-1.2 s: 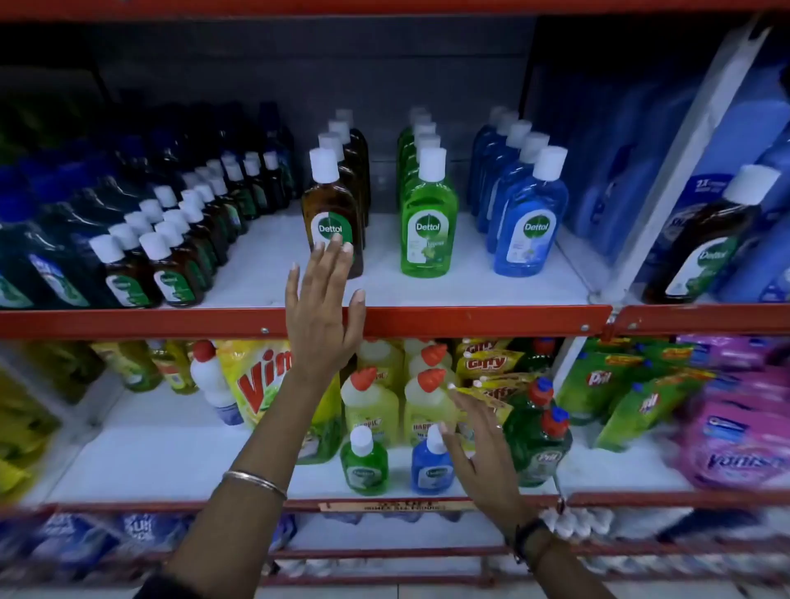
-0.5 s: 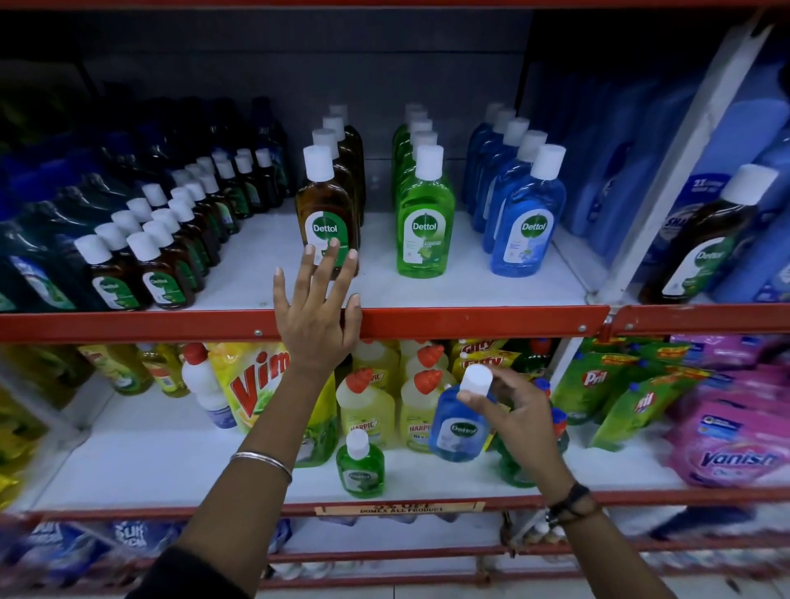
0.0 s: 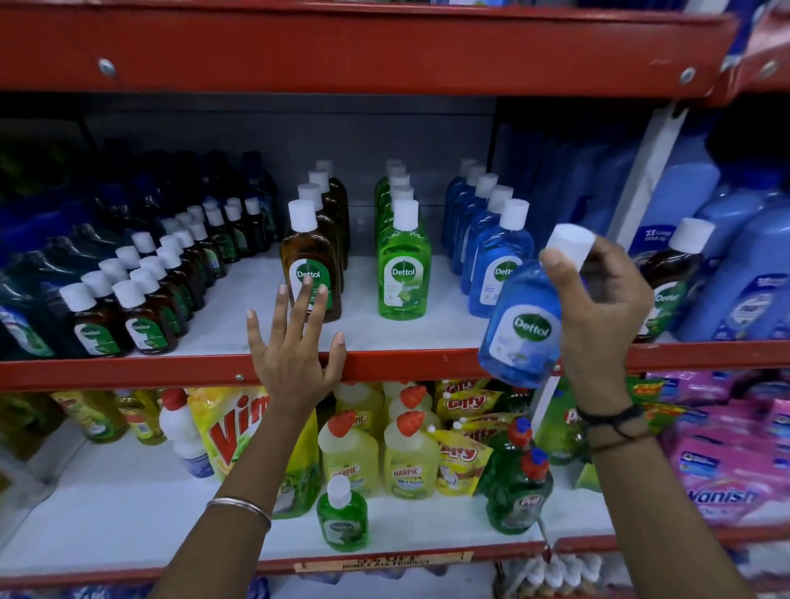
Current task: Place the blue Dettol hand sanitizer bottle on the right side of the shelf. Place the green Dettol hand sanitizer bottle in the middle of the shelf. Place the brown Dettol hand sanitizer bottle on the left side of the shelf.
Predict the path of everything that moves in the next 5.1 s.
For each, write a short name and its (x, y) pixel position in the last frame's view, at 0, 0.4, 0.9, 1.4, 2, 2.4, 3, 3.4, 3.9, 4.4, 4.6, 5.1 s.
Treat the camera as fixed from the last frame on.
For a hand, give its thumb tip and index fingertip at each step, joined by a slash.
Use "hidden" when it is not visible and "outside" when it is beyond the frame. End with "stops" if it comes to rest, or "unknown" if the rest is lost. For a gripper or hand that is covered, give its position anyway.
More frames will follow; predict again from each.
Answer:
blue Dettol bottle: (531, 315) (515, 288) stops
green Dettol bottle: (342, 516) (342, 516) (342, 516) (342, 516) (369, 478) (415, 338) (405, 292) stops
brown Dettol bottle: (664, 284) (664, 284) (664, 284) (664, 284) (664, 284) (664, 284) (664, 284) (664, 284) (659, 291) (673, 282) (644, 286) (332, 289)
left hand: (335, 324)/(315, 283) (334, 324)/(315, 282) (335, 327)/(315, 287) (321, 330)/(312, 292) (325, 331)/(314, 290) (323, 329)/(313, 290) (323, 332)/(312, 292) (325, 330)/(315, 291) (321, 330)/(309, 292) (323, 332)/(307, 291) (308, 332)/(292, 293) (258, 330)/(242, 291)
right hand: (555, 246)/(566, 231) (523, 233)/(534, 227) (515, 274)/(543, 249) (346, 502)/(354, 460) (365, 466)/(374, 433) (424, 286)/(434, 259) (400, 243)/(413, 222) (471, 251)/(481, 232) (694, 238)/(713, 218) (693, 228)/(719, 209) (657, 208)/(691, 185) (313, 202)/(345, 183)

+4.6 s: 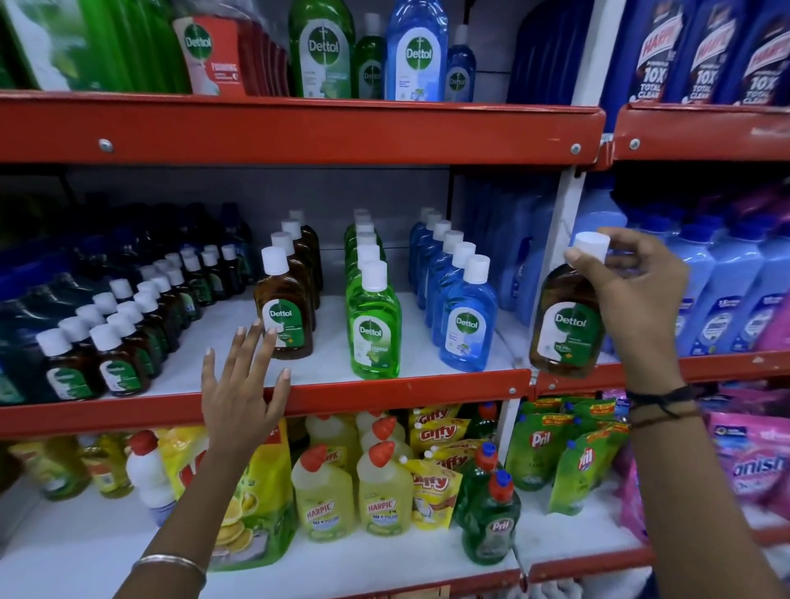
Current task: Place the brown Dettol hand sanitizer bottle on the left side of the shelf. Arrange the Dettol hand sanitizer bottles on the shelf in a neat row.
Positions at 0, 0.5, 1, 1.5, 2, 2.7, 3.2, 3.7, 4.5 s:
brown Dettol bottle: (571, 311) (304, 322) (270, 331) (270, 331) (272, 329) (279, 329) stops
left hand: (283, 366)/(268, 329) (235, 366)/(221, 329) (238, 369)/(224, 327) (220, 337)/(219, 300) (221, 326)/(242, 298) (336, 315)/(351, 295) (347, 327)/(354, 299) (439, 294)/(450, 288) (439, 308)/(452, 296)
right hand: (572, 247)/(596, 229) (287, 248)/(314, 232) (246, 273)/(274, 260) (303, 318)/(312, 301) (309, 316)/(290, 306) (418, 328)/(404, 308) (451, 324)/(434, 307) (516, 324)/(504, 307) (532, 307)/(497, 299)

